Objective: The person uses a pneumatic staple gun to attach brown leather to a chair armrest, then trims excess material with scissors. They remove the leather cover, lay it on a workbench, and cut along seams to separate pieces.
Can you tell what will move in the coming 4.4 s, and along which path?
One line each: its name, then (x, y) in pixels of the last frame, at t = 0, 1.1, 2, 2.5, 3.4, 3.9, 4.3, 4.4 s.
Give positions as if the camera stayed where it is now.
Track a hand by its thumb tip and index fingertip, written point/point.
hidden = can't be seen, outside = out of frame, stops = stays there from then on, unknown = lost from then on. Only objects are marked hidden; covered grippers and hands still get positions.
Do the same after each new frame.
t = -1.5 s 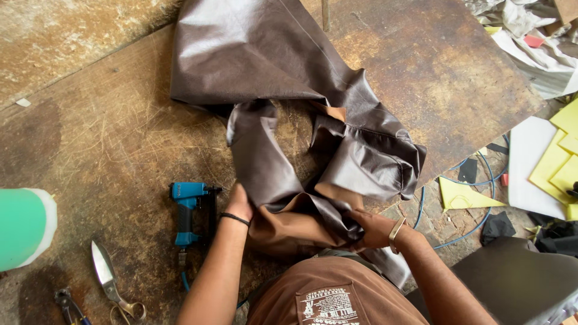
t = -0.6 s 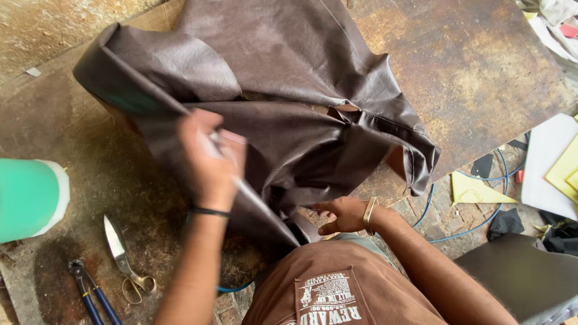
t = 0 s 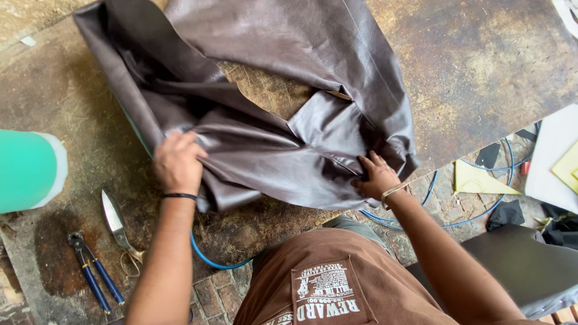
brown leather cover: (266, 131) (255, 157) (283, 130) (293, 138) (283, 116) (275, 109) stops
large brass-handled scissors: (122, 237) hidden hidden hidden (114, 195) (121, 215) (232, 150) (297, 151)
left hand: (194, 151)/(203, 156) (114, 191)/(89, 182) (198, 184)/(177, 180) (204, 158)/(163, 159) (136, 182)/(104, 175) (135, 214)/(127, 212) (238, 168)/(231, 163) (298, 169)/(292, 161)
right hand: (351, 184)/(359, 153) (356, 172)/(358, 161) (332, 131)/(331, 118) (344, 75)/(363, 47) (316, 180)/(312, 158) (340, 150)/(342, 140) (360, 119)/(359, 116) (379, 124)/(383, 119)

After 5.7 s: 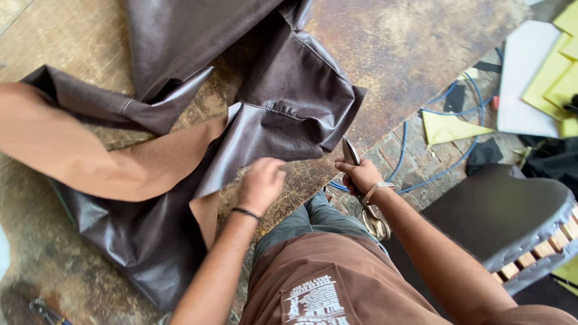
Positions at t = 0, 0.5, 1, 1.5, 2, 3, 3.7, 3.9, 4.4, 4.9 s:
brown leather cover: (194, 144) (223, 129) (224, 123) (263, 106) (274, 45) (279, 51) (276, 51) (277, 51) (278, 50) (284, 49)
large brass-handled scissors: (363, 188) (397, 212) (394, 210) (390, 194) (387, 198) (401, 200) (402, 198) (408, 197) (412, 193) (414, 192)
left hand: (280, 171)/(278, 163) (296, 156)/(294, 139) (298, 152)/(299, 148) (295, 178)/(309, 176) (362, 154)/(381, 149) (372, 150)/(373, 145) (375, 142)/(377, 141) (376, 140)/(377, 140) stops
right hand: (338, 166)/(337, 165) (373, 182)/(370, 185) (366, 180)/(364, 186) (370, 167)/(364, 181) (366, 186)/(366, 193) (373, 171)/(377, 174) (378, 172)/(384, 179) (380, 172)/(384, 174) (385, 170)/(391, 173) (386, 167)/(390, 166)

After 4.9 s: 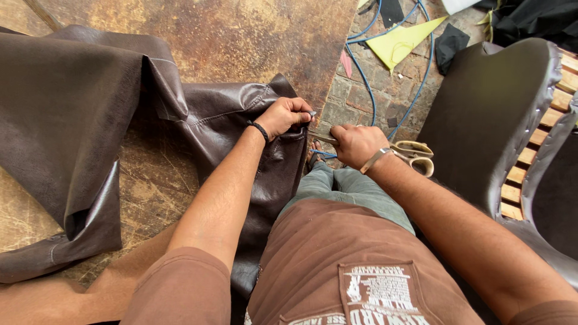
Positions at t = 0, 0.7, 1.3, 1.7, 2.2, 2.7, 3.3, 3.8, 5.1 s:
brown leather cover: (172, 104) (170, 104) (167, 103) (168, 106) (183, 99) (189, 97) (184, 96) (184, 96) (185, 101)
large brass-handled scissors: (372, 149) (371, 149) (370, 146) (368, 146) (361, 168) (355, 169) (353, 167) (347, 169) (348, 160)
left hand: (310, 118)/(312, 117) (311, 118)/(313, 118) (308, 119)/(311, 119) (309, 120)/(310, 119) (297, 127)/(293, 120) (301, 132)/(301, 127) (304, 139)/(303, 136) stops
right hand: (333, 143)/(336, 138) (332, 143)/(339, 139) (331, 141)/(337, 137) (331, 142)/(337, 137) (324, 152)/(332, 164) (319, 147)/(326, 165) (318, 150)/(328, 166) (314, 147)/(325, 163) (314, 149)/(319, 153)

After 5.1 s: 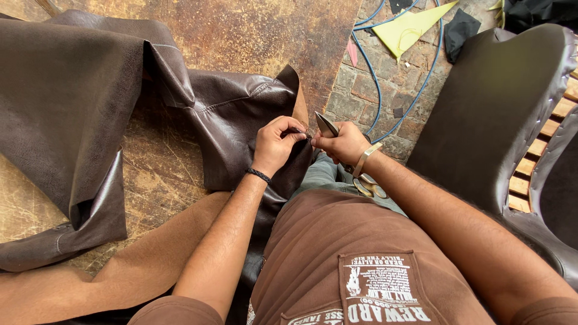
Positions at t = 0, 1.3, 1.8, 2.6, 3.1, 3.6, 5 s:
large brass-handled scissors: (347, 153) (352, 166) (357, 159) (359, 174) (353, 170) stops
left hand: (300, 132)/(299, 129) (303, 137)/(304, 133) (304, 140)/(303, 135) (306, 148)/(308, 135) (307, 143)/(307, 139) (305, 143)/(305, 140) (303, 137)/(301, 135)
right hand: (311, 142)/(317, 146) (318, 149)/(330, 165) (320, 133)/(327, 152) (325, 150)/(331, 157) (319, 153)/(329, 167) (318, 152)/(327, 167) (317, 157)/(320, 146)

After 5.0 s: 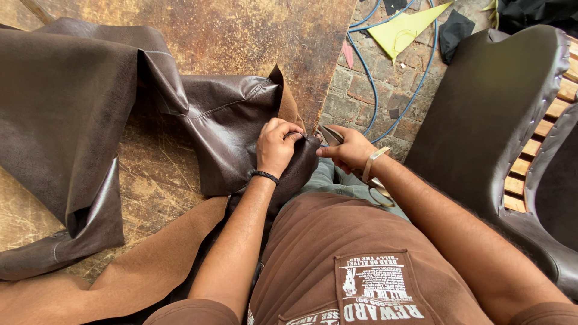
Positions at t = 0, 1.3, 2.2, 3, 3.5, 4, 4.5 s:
left hand: (302, 134)/(299, 132) (301, 143)/(303, 141) (301, 139)/(298, 138) (291, 139)/(291, 140) (294, 149)/(295, 134) (292, 144)/(297, 140) (291, 145)/(297, 143)
right hand: (317, 154)/(320, 143) (314, 153)/(324, 168) (312, 159)/(323, 153) (310, 149)/(321, 155) (316, 146)/(323, 158) (311, 153)/(322, 167) (311, 151)/(323, 164)

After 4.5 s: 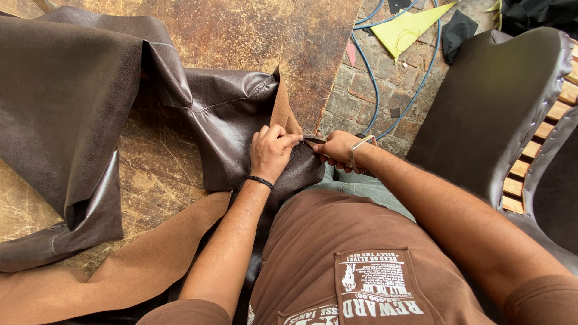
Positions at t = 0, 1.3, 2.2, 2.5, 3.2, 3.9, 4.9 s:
brown leather cover: (177, 95) (176, 98) (174, 98) (177, 96) (177, 99) (166, 103) (168, 100)
large brass-handled scissors: (347, 158) (345, 160) (342, 156) (346, 149) (342, 154) (331, 154) (330, 152)
left hand: (295, 141)/(301, 139) (287, 136)/(287, 137) (291, 140)/(293, 137) (292, 141)/(295, 140) (295, 141)/(293, 139) (281, 146)/(283, 135) (282, 144)/(281, 143)
right hand: (315, 147)/(327, 161) (313, 149)/(329, 157) (311, 150)/(321, 160) (311, 147)/(325, 158) (306, 146)/(313, 141) (300, 151)/(312, 158) (296, 149)/(313, 152)

